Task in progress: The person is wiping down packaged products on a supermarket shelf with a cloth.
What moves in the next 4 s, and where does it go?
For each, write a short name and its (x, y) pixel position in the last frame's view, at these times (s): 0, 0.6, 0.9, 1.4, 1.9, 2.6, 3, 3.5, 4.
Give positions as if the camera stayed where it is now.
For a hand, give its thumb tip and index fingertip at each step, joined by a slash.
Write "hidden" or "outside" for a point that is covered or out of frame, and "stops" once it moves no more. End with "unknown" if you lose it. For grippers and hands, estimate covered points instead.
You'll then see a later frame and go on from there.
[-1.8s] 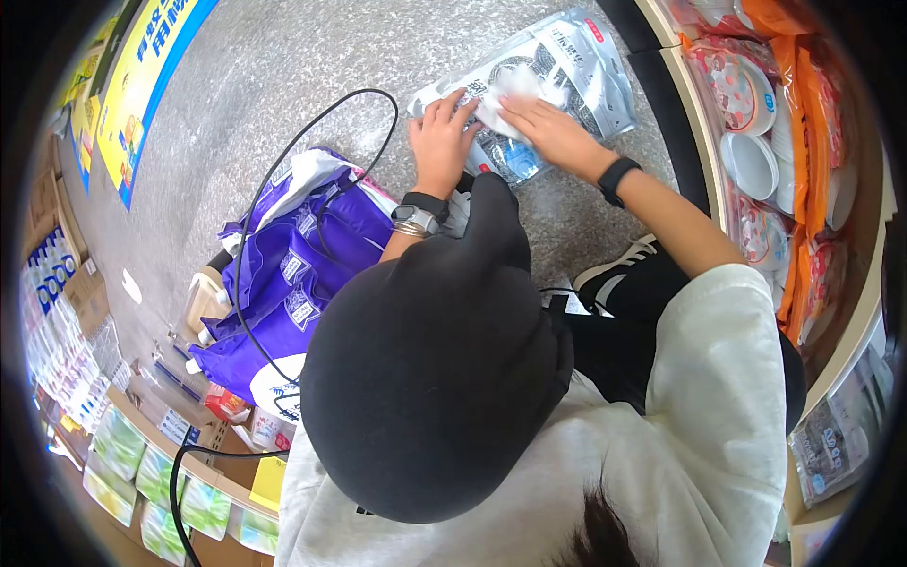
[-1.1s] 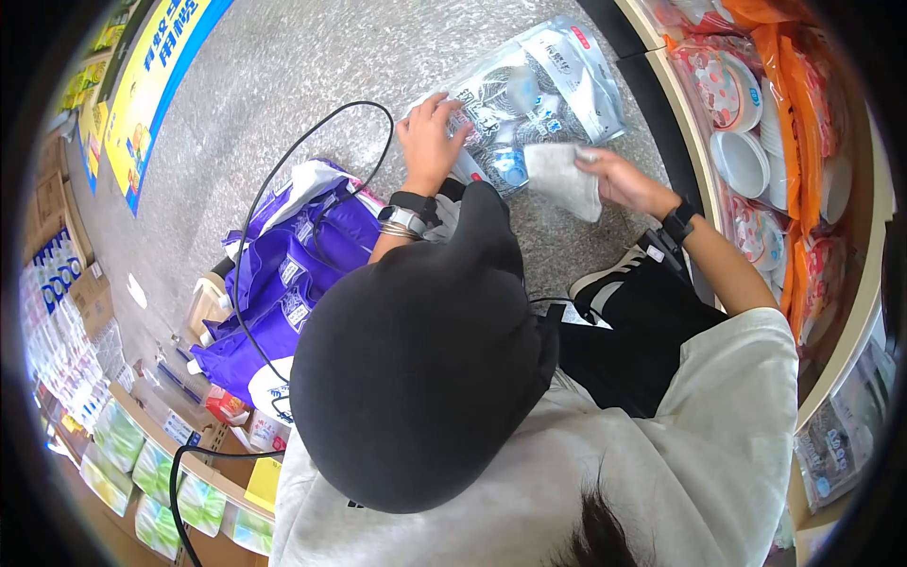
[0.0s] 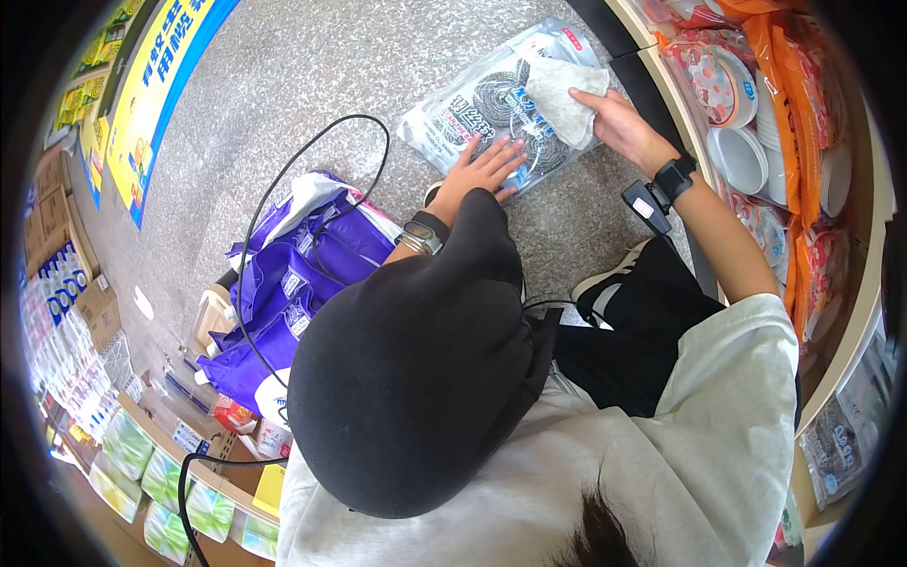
white wiping cloth: (564, 98) (513, 134) (611, 88) (579, 127) (604, 98) (541, 32) (592, 83) (535, 139) (573, 103)
left hand: (514, 188)/(527, 155) (500, 172)/(480, 126) stops
right hand: (573, 89)/(560, 85) (542, 145)/(502, 135) (622, 116)/(596, 84) (599, 147)/(568, 121) (611, 119)/(600, 84) (519, 39)/(504, 16) (593, 108)/(580, 76) (527, 171)/(514, 135) (567, 130)/(552, 94)

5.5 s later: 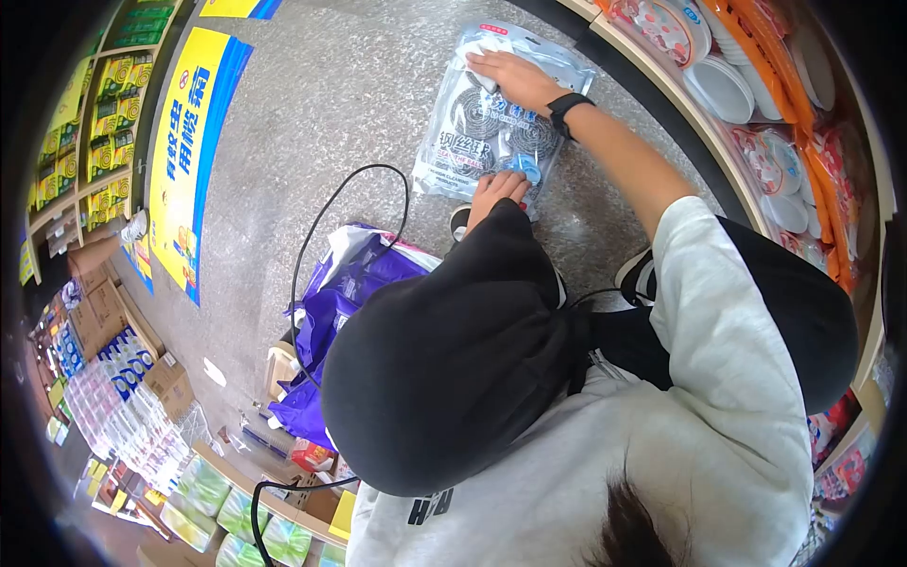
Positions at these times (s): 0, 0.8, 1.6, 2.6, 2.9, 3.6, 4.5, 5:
white wiping cloth: (483, 62) (477, 59) (534, 125) (617, 140) (592, 144) (620, 76) (580, 37) (448, 196)
silver pack of steel wool scourers: (499, 116) (501, 120) (522, 118) (490, 83) (502, 110) stops
left hand: (523, 204)/(528, 183) (522, 207)/(532, 192) (463, 139)/(454, 125) (451, 138)/(461, 129) (499, 197)/(501, 191) (465, 195)/(453, 199) stops
right hand: (502, 76)/(469, 61) (512, 69)/(471, 66) (548, 127)/(536, 115) (626, 102)/(594, 96) (617, 132)/(598, 125) (613, 85)/(630, 71) (583, 66)/(585, 39) (473, 203)/(440, 190)

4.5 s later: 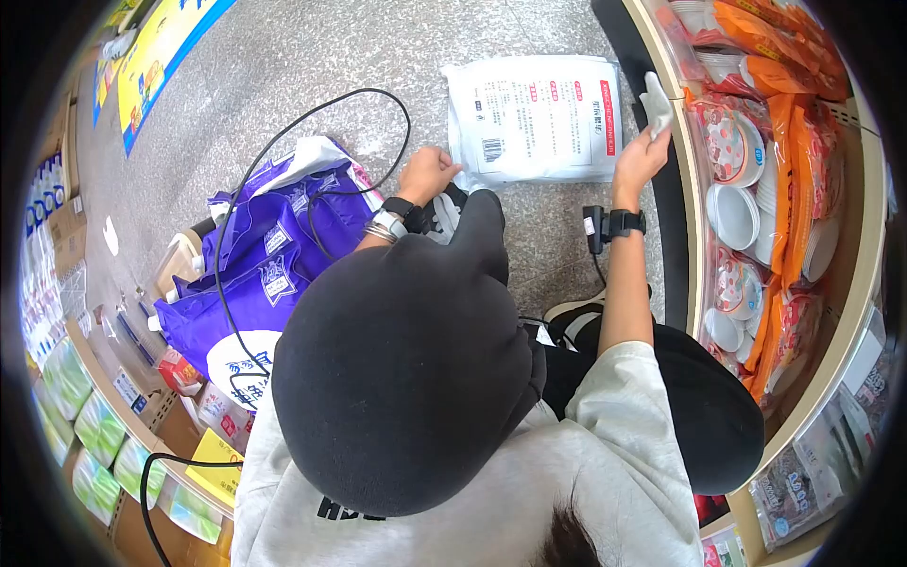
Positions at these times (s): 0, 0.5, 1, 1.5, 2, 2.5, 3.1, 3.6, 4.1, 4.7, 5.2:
white wiping cloth: (656, 106) (451, 163) (578, 69) (434, 124) (558, 67) hidden hidden hidden hidden (569, 90) (540, 128)
silver pack of steel wool scourers: (534, 120) (533, 119) (530, 120) (533, 113) (525, 118) (532, 148) (532, 153) (529, 143) (528, 134) (527, 120) (528, 117)
right hand: (642, 129)/(658, 111) (470, 182)/(446, 153) (580, 89)/(589, 66) (453, 128)/(442, 116) (559, 74)/(558, 56) (587, 56)/(580, 40) (573, 52)/(565, 39) (572, 51)/(567, 36) (578, 59)/(570, 43) (585, 103)/(571, 77) (565, 144)/(538, 119)

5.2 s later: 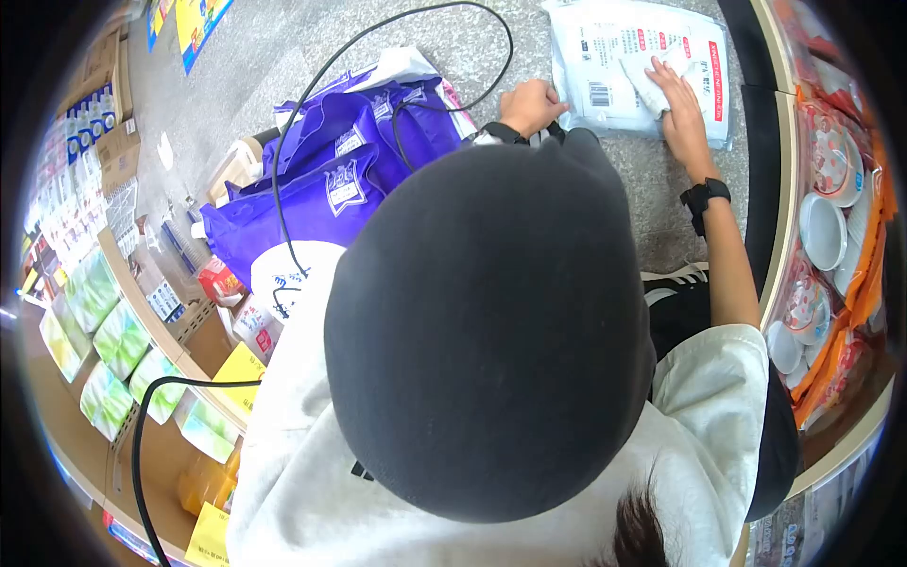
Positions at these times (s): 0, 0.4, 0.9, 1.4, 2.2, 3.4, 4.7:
white wiping cloth: (652, 82) (651, 90) (628, 88) outside (878, 271) (877, 220) hidden
silver pack of steel wool scourers: (639, 69) (640, 69) (643, 70) (639, 63) (722, 20) hidden hidden
left hand: (568, 108)/(550, 107) (567, 108)/(551, 109) (568, 109)/(552, 107) (564, 101)/(548, 98) (689, 35)/(677, 29) unknown
right hand: (675, 106)/(651, 73) (679, 110)/(652, 75) (642, 108)/(626, 68) (695, 10)/outside unknown

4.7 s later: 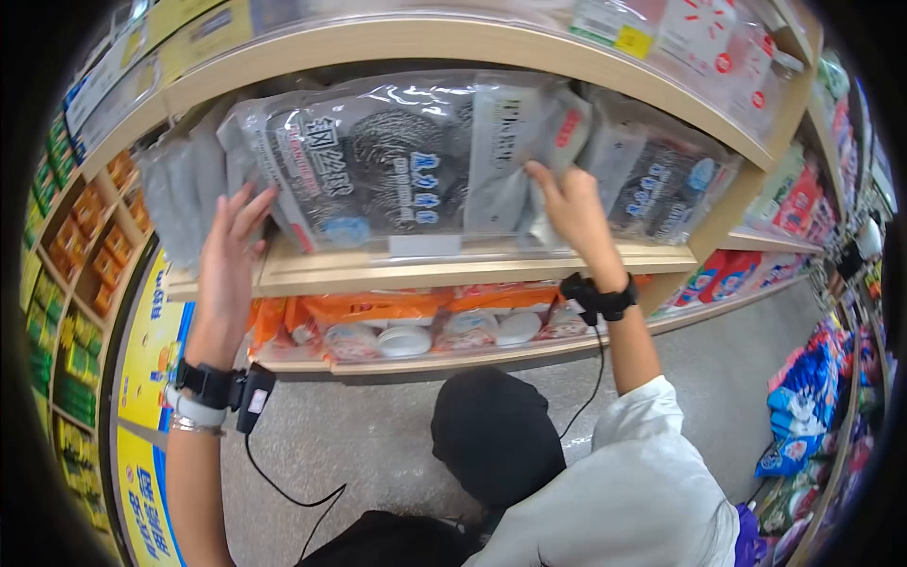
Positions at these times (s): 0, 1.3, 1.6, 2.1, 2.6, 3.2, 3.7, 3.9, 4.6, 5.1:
white wiping cloth: (546, 220) hidden (335, 398) (317, 436) (318, 425) (326, 429) (564, 510) (605, 478) (640, 494) (652, 507)
silver pack of steel wool scourers: (404, 163) (494, 167) stops
left hand: (220, 196)/(254, 183) (316, 490)/(319, 472) outside outside outside outside outside outside outside outside
right hand: (530, 171)/(547, 168) (352, 345)/(336, 247) (321, 382)/(288, 380) (320, 429)/(303, 445) (318, 422)/(303, 429) (310, 409)/(298, 404) (563, 466)/(539, 435) (642, 436)/(633, 405) (645, 482)/(646, 461) (663, 493)/(665, 472)

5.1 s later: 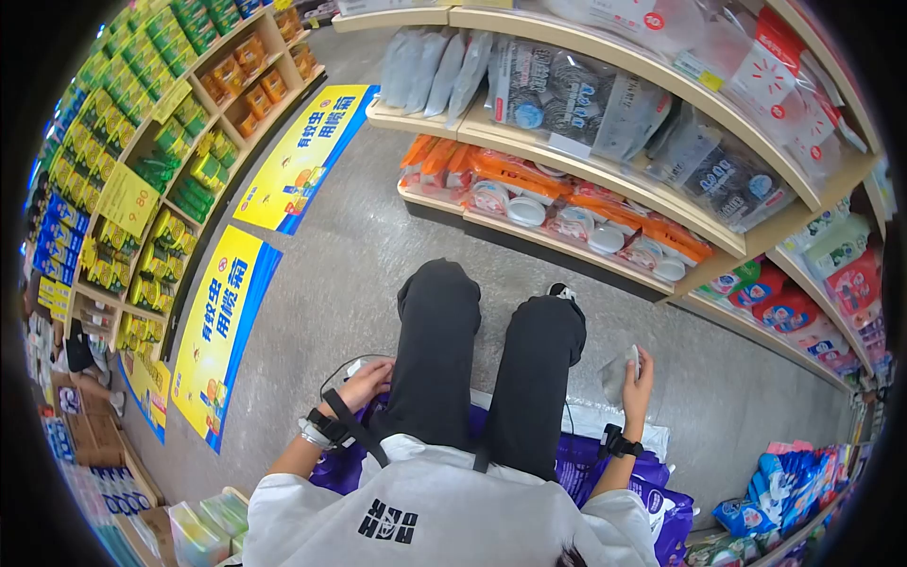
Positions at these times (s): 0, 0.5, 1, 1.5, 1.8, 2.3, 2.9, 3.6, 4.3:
white wiping cloth: (621, 371) (701, 351) (748, 246) (745, 233) (768, 295) (762, 375) (682, 401) (673, 352) (731, 385)
silver pack of steel wool scourers: (717, 170) (717, 170) (717, 170) (726, 178) (747, 233) (687, 292) (595, 354) (567, 363) (571, 363)
left hand: (387, 365)/(399, 364) (448, 213)/(461, 209) (671, 172)/(662, 143) (692, 160)/(679, 134) (701, 197)/(718, 168) (628, 286)/(617, 248) (544, 328)/(535, 304) (520, 363)/(504, 338) (525, 371)/(504, 341)
right hand: (631, 362)/(638, 347) (701, 349)/(706, 342) (758, 236)/(766, 233) (751, 216)/(759, 214) (773, 276)/(786, 275) (764, 352)/(787, 340) (691, 377)/(707, 361) (661, 379)/(675, 356) (703, 393)/(705, 382)

